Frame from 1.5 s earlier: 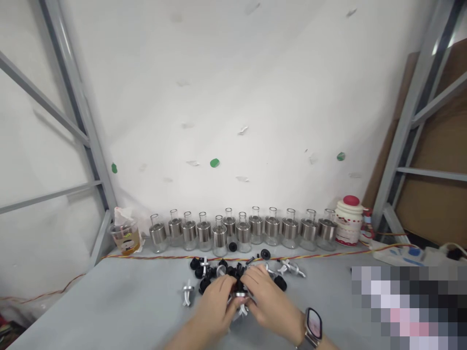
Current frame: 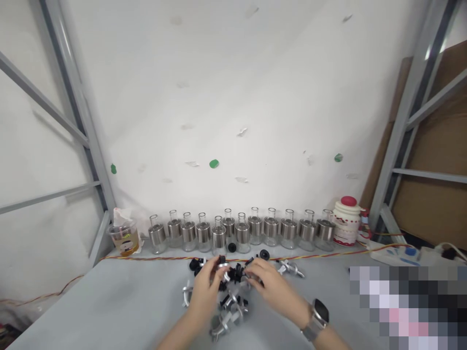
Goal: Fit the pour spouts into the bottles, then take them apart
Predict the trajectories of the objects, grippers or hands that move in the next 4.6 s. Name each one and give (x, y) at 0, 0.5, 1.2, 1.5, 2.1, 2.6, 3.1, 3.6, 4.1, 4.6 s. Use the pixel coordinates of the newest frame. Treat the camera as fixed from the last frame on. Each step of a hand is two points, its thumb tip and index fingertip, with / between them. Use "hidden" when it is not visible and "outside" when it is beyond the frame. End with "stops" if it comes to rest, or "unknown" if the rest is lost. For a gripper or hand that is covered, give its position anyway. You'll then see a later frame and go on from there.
silver pour spout with black stopper: (222, 264) (222, 269) (234, 286) (230, 286) (217, 263) (214, 257) (210, 258) stops
left hand: (225, 266)/(224, 257) (222, 259)/(225, 263) (235, 272)/(236, 289) (233, 272)/(233, 289) (216, 257)/(219, 254) (207, 251)/(218, 254) (208, 253)/(215, 255) (219, 256)/(221, 261) (221, 260)/(221, 259) (214, 256)/(219, 260)
right hand: (253, 278)/(243, 277) (252, 300)/(240, 300) (238, 273)/(235, 277) (235, 284)/(226, 278) (261, 290)/(247, 290) (245, 280)/(236, 271) (256, 263)/(249, 256) (256, 267)/(250, 264) (262, 266)/(256, 267) (259, 266)/(253, 266)

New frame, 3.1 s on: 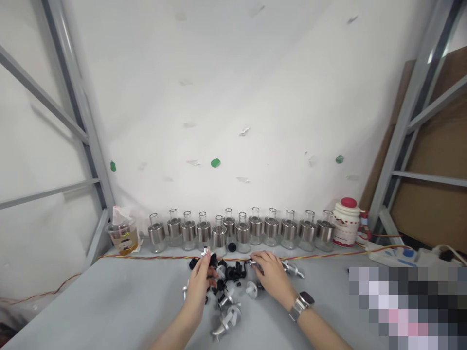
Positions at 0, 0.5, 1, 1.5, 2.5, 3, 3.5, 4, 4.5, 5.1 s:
silver pour spout with black stopper: (210, 258) (212, 259) (215, 261) (210, 261) (230, 283) (234, 286) (236, 285) (235, 287) (235, 290) (233, 290)
small black spout cap: hidden hidden hidden hidden (248, 273) (242, 280) (241, 279) (242, 283) (244, 288) (241, 287)
left hand: (209, 253)/(215, 254) (220, 256)/(221, 260) (222, 260)/(222, 258) (215, 256)/(220, 260) (239, 286)/(236, 281) (240, 287)/(244, 285) (240, 290)/(246, 285) (240, 291)/(243, 291) (242, 296)/(246, 299) (240, 294)/(242, 294)
right hand: (256, 263)/(249, 256) (256, 266)/(250, 264) (262, 266)/(255, 266) (260, 266)/(253, 266) (252, 266)/(256, 263) (246, 272)/(251, 275) (248, 275)/(250, 280) (252, 280)/(252, 287) (252, 284)/(249, 298) (249, 282)/(243, 288)

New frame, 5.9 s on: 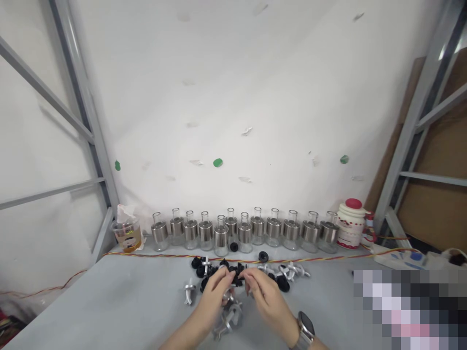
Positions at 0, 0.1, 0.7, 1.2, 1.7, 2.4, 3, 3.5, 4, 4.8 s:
silver pour spout with black stopper: (232, 280) (230, 282) (182, 254) (182, 265) stops
silver pour spout: hidden hidden (256, 290) (256, 287) (246, 279) (249, 267) (241, 276) (236, 280) (237, 283) (238, 288)
black rubber stopper: hidden hidden (212, 273) (212, 273) (212, 273) (221, 263) (232, 276) (233, 274) (234, 273) (236, 276)
black rubber stopper: (201, 271) (201, 271) (201, 271) (200, 271) (206, 252) (210, 251) stops
left hand: (235, 273)/(231, 286) (235, 270)/(226, 285) (188, 254)/(186, 256) (197, 274)/(199, 263) (202, 247)/(202, 249) (220, 261)/(222, 258) (232, 267)/(240, 273) (234, 276)/(239, 268) (232, 281)/(231, 252) (235, 287)/(237, 268)
right hand: (248, 278)/(242, 283) (252, 273)/(244, 278) (257, 261)/(256, 270) (259, 296)/(251, 286) (254, 275)/(253, 277) (252, 268)/(246, 265) (245, 275)/(241, 274) (243, 288)/(233, 282) (245, 298)/(236, 268) (247, 298)/(234, 265)

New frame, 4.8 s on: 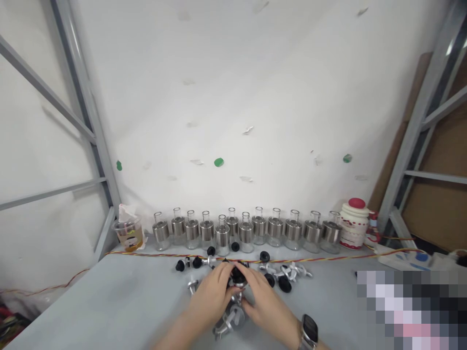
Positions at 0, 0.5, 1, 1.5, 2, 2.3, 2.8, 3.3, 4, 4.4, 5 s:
silver pour spout: (239, 288) (240, 291) (238, 287) (239, 291) (239, 286) (241, 291) (241, 287) (235, 273) (246, 281) (248, 288) (239, 274)
black rubber stopper: (237, 276) (240, 280) (236, 276) (238, 279) (237, 275) (240, 281) (239, 277) (235, 262) (252, 280) (255, 286) (245, 272)
left hand: (236, 287)/(238, 268) (237, 289)/(240, 271) (238, 287)/(237, 273) (241, 292)/(240, 281) (240, 287)/(237, 269) (238, 290)/(241, 277) (237, 286)/(240, 275) (237, 279)/(237, 259) (239, 289)/(244, 281) (244, 283)/(243, 303) (234, 271)/(237, 271)
right hand: (248, 298)/(235, 265) (248, 302)/(236, 273) (245, 297)/(237, 273) (246, 304)/(245, 298) (249, 297)/(237, 274) (249, 302)/(237, 280) (250, 300)/(239, 281) (247, 285)/(236, 261) (248, 262)/(248, 279) (250, 266)/(259, 284) (247, 263)/(245, 276)

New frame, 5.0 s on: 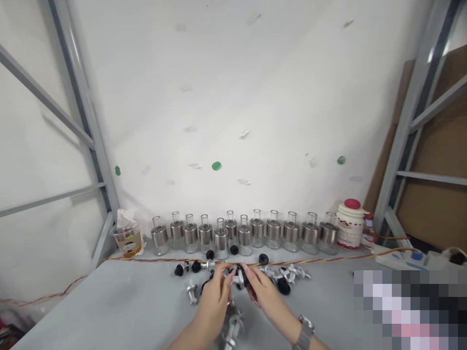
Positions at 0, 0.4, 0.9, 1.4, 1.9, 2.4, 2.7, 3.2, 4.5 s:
silver pour spout: (238, 277) (239, 282) (245, 282) (238, 281) (234, 278) hidden hidden hidden (211, 261)
black rubber stopper: (244, 275) (244, 279) (251, 281) (244, 281) (237, 275) (238, 281) (237, 283) (239, 279) (207, 265)
left hand: (232, 274)/(236, 274) (238, 287)/(240, 284) (240, 296)/(242, 282) (234, 276)/(235, 296) (231, 270)/(236, 267) (243, 283)/(244, 274) (243, 288)/(245, 275) (243, 285)/(242, 264) (220, 263)/(216, 257)
right hand: (245, 265)/(243, 279) (246, 265)/(244, 283) (247, 262)/(253, 284) (243, 274)/(246, 288) (242, 272)/(240, 285) (241, 275)/(236, 286) (238, 276)/(232, 286) (243, 275)/(242, 290) (246, 287)/(240, 288)

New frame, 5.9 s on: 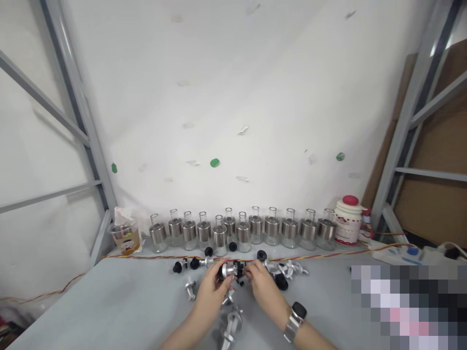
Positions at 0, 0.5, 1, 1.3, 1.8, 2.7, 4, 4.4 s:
silver pour spout: (228, 270) (236, 276) (238, 280) (235, 276) (222, 261) (222, 271) (229, 287) (229, 283)
black rubber stopper: (220, 272) (228, 277) (230, 280) (227, 276) (214, 265) (217, 276) (220, 290) (222, 287)
small black spout cap: hidden hidden hidden hidden hidden (243, 264) (239, 281) (239, 276)
left hand: (232, 275)/(229, 259) (234, 284)/(237, 263) (235, 291)/(241, 271) (234, 283)/(236, 267) (222, 265)/(220, 252) (231, 271)/(227, 269) (241, 287)/(231, 287) (239, 287)/(232, 281)
right hand: (251, 272)/(242, 274) (245, 265)/(244, 261) (243, 273)/(242, 266) (244, 266)/(241, 269) (252, 274)/(241, 271) (247, 265)/(245, 259) (239, 279)/(244, 290) (242, 268)/(245, 283)

